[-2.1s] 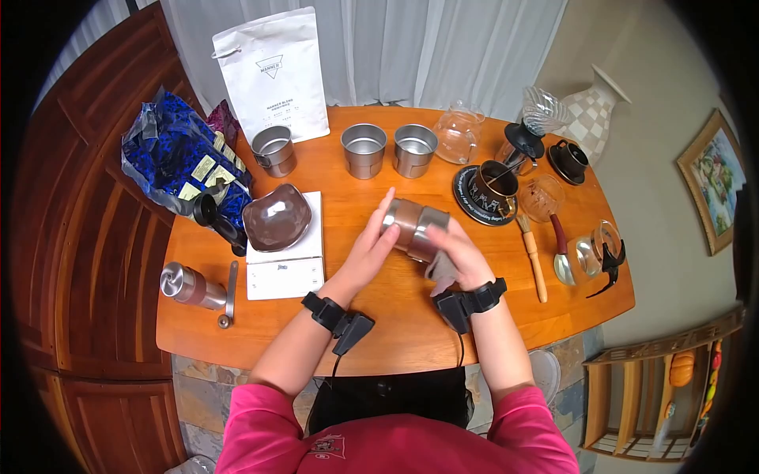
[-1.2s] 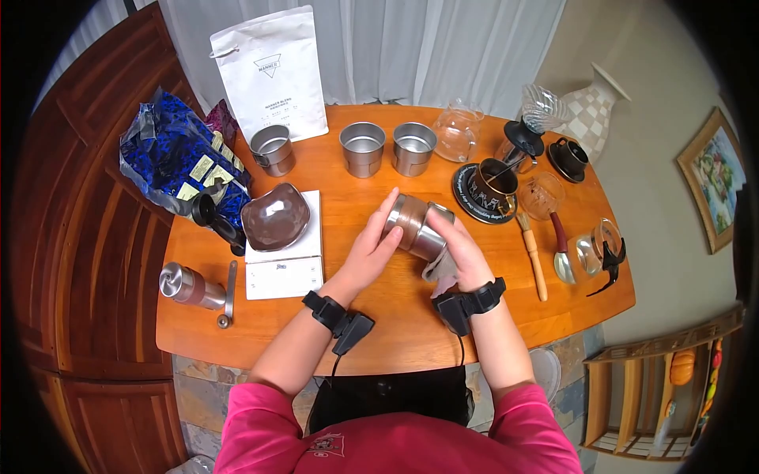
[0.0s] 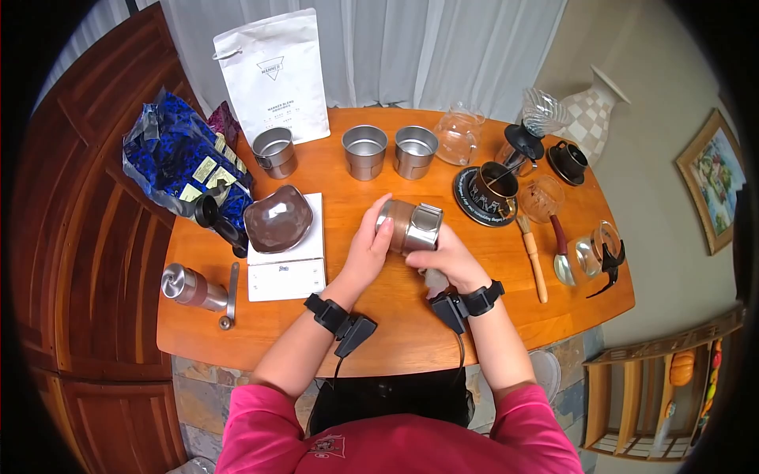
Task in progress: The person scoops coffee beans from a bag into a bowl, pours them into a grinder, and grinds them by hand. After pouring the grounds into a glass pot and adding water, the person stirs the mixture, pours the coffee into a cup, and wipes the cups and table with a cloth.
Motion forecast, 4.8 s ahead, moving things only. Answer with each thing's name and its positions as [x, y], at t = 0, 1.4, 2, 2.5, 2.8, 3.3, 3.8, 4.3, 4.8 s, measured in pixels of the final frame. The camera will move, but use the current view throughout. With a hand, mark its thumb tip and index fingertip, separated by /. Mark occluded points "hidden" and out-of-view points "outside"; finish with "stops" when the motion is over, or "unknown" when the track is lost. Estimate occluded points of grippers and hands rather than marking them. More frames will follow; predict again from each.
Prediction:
mauve-grey cloth: [435, 280] [439, 280] [437, 278] [433, 288] [428, 290] [451, 272] [443, 273] [443, 280] [447, 271]
left hand: [390, 222]/[388, 197] [385, 220]/[393, 216] [391, 225]/[391, 202] [385, 221]/[393, 204] [382, 217]/[393, 204] [392, 225]/[395, 205] [397, 226]/[396, 206] [383, 219]/[394, 208] [403, 234]/[402, 203]
right hand: [409, 253]/[402, 219] [401, 255]/[404, 221] [418, 249]/[406, 220] [397, 269]/[392, 220] [394, 274]/[388, 223] [433, 221]/[419, 215] [430, 221]/[411, 223] [408, 243]/[407, 224] [443, 205]/[417, 217]

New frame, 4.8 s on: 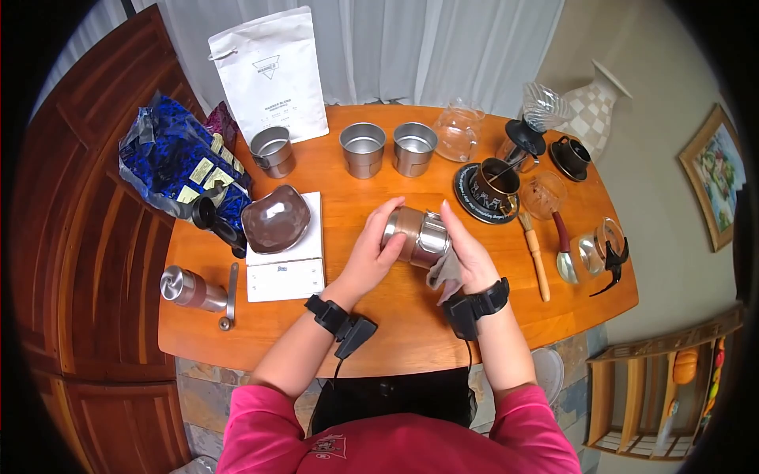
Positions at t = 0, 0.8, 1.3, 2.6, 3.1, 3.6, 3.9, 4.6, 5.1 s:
steel mug with brown band and folding handles: [416, 237] [412, 229] [401, 208] [387, 218] [388, 216] [397, 219] [397, 212] [401, 225] [375, 221]
mauve-grey cloth: [446, 270] [452, 253] [444, 192] [406, 206] [414, 202] [433, 196] [435, 207] [446, 202] [398, 205]
left hand: [401, 233]/[400, 201] [383, 216]/[395, 214] [389, 220]/[399, 210] [398, 232]/[386, 204] [393, 228]/[377, 205] [388, 224]/[380, 200] [374, 214]/[385, 202] [397, 227]/[383, 203] [384, 221]/[381, 203]
right hand: [442, 204]/[415, 216] [440, 213]/[433, 204] [437, 212]/[441, 179] [407, 239]/[399, 207] [412, 233]/[406, 204] [427, 221]/[422, 194] [432, 210]/[426, 187] [427, 219]/[438, 194] [404, 243]/[397, 212]

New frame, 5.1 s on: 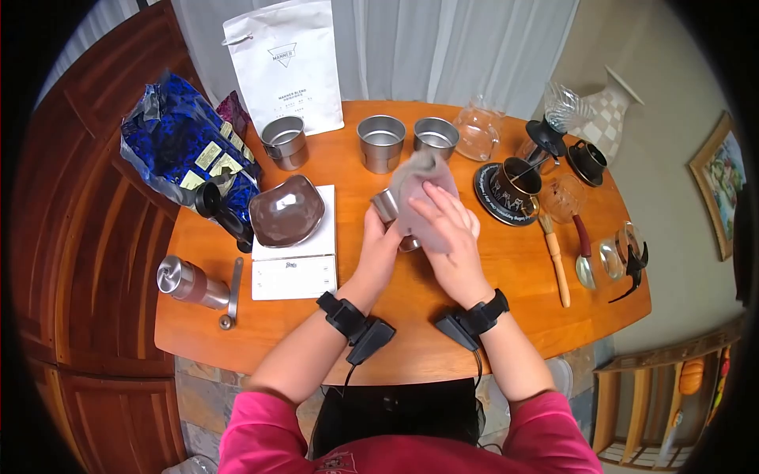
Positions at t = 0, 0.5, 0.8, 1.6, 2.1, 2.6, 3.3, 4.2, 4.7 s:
steel mug with brown band and folding handles: [395, 216] [414, 213] [406, 202] [421, 214] [426, 218] [410, 208] [419, 212] [356, 117] [346, 133]
mauve-grey cloth: [422, 198] [457, 223] [450, 192] [452, 229] [454, 192] [427, 261] [432, 264] [429, 241] [428, 241]
left hand: [406, 215]/[401, 198] [427, 229]/[389, 186] [427, 228]/[377, 183] [403, 213]/[382, 180] [441, 249]/[395, 187] [423, 228]/[379, 179] [435, 244]/[389, 179] [362, 139]/[334, 88] [340, 154]/[332, 107]
right hand: [427, 239]/[421, 205] [458, 229]/[455, 198] [425, 235]/[441, 198] [474, 203]/[446, 187] [473, 203]/[445, 192] [459, 201]/[427, 199] [459, 202]/[429, 202] [468, 195]/[435, 204] [466, 195]/[434, 203]

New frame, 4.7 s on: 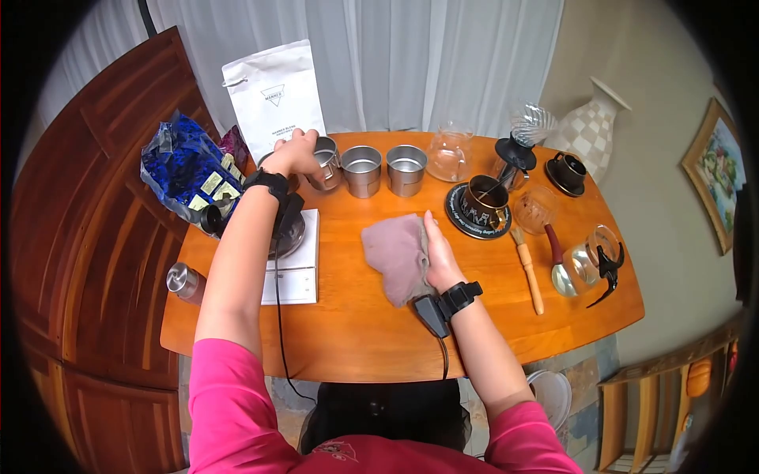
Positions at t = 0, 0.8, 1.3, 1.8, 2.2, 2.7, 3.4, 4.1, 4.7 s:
steel cup with tan band: [362, 171] [362, 171] [364, 176] [395, 217] [389, 220] [374, 221] [375, 241] [387, 249] [385, 246]
mauve-grey cloth: [396, 255] [393, 257] [393, 258] [405, 260] [404, 266] [403, 261] [401, 234] [401, 276] [404, 265]
left hand: [319, 182]/[314, 142] [311, 195]/[321, 146] [374, 182]/[351, 138] [383, 231]/[397, 172] [390, 248]/[373, 189] [367, 237]/[350, 211] [346, 227]/[356, 237] [354, 232]/[360, 230] [355, 234]/[359, 221]
right hand: [428, 212]/[402, 221] [422, 212]/[397, 222] [421, 214]/[396, 224] [421, 215]/[405, 208] [407, 236]/[405, 220] [412, 225]/[405, 217] [378, 268]/[379, 225] [377, 273]/[375, 243] [374, 274]/[373, 242]

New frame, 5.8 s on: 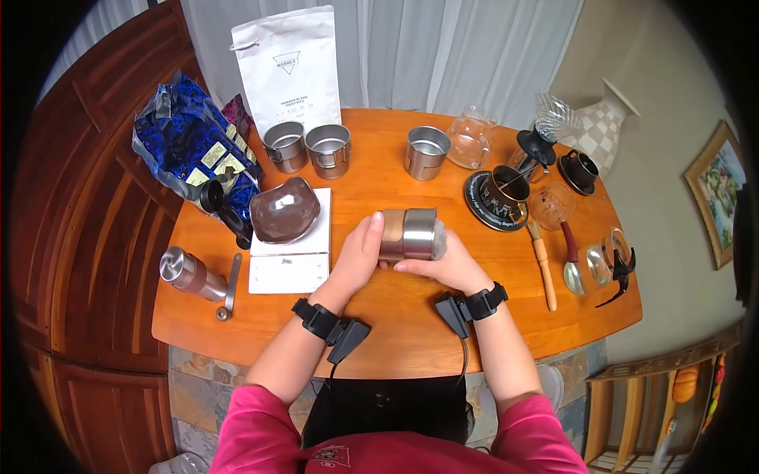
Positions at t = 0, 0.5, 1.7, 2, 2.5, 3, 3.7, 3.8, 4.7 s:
mauve-grey cloth: [439, 243] [435, 261] [434, 265] [433, 266] [436, 243] [434, 270] [429, 272] [431, 260] [430, 203]
left hand: [379, 216]/[391, 226] [390, 226]/[388, 200] [382, 218]/[384, 203] [388, 223]/[391, 195] [389, 221]/[391, 213] [400, 234]/[400, 197] [380, 220]/[385, 214] [382, 220]/[385, 212] [398, 225]/[409, 234]
right hand: [398, 270]/[399, 230] [423, 232]/[417, 214] [384, 287]/[383, 231] [405, 252]/[405, 224] [396, 272]/[397, 236] [436, 214]/[421, 209] [391, 269]/[388, 238] [396, 263]/[394, 236] [420, 230]/[410, 206]

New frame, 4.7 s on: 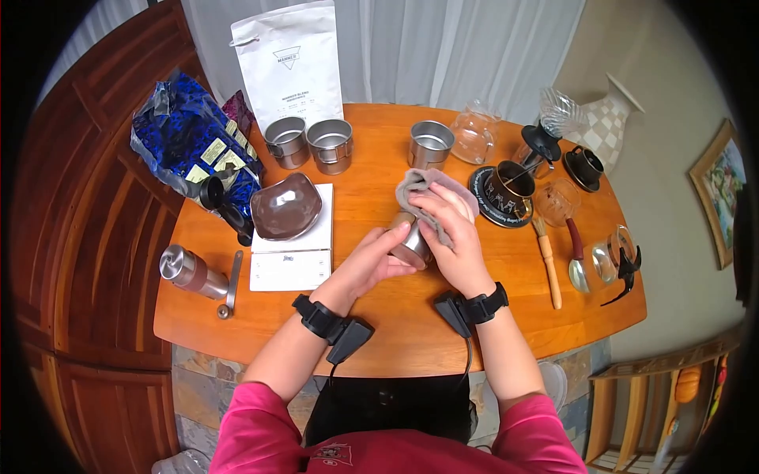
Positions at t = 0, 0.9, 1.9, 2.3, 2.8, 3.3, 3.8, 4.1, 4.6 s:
steel cup with tan band: [414, 233] [404, 212] [410, 206] [421, 206] [386, 207] [412, 216] [387, 203] [408, 217] [386, 203]
mauve-grey cloth: [434, 199] [425, 198] [447, 220] [441, 235] [418, 197] [442, 231] [421, 208] [442, 221] [423, 244]
left hand: [401, 222]/[413, 230] [396, 217]/[402, 215] [388, 217]/[397, 194] [394, 219]/[377, 185] [404, 228]/[380, 196] [408, 230]/[400, 201] [381, 213]/[385, 197] [402, 228]/[397, 205] [409, 238]/[355, 186]
right hand: [424, 226]/[414, 202] [423, 233]/[411, 199] [452, 206]/[438, 186] [463, 201]/[442, 186] [408, 239]/[404, 199] [453, 204]/[436, 186] [434, 219]/[413, 194] [457, 202]/[431, 186] [440, 209]/[411, 198]

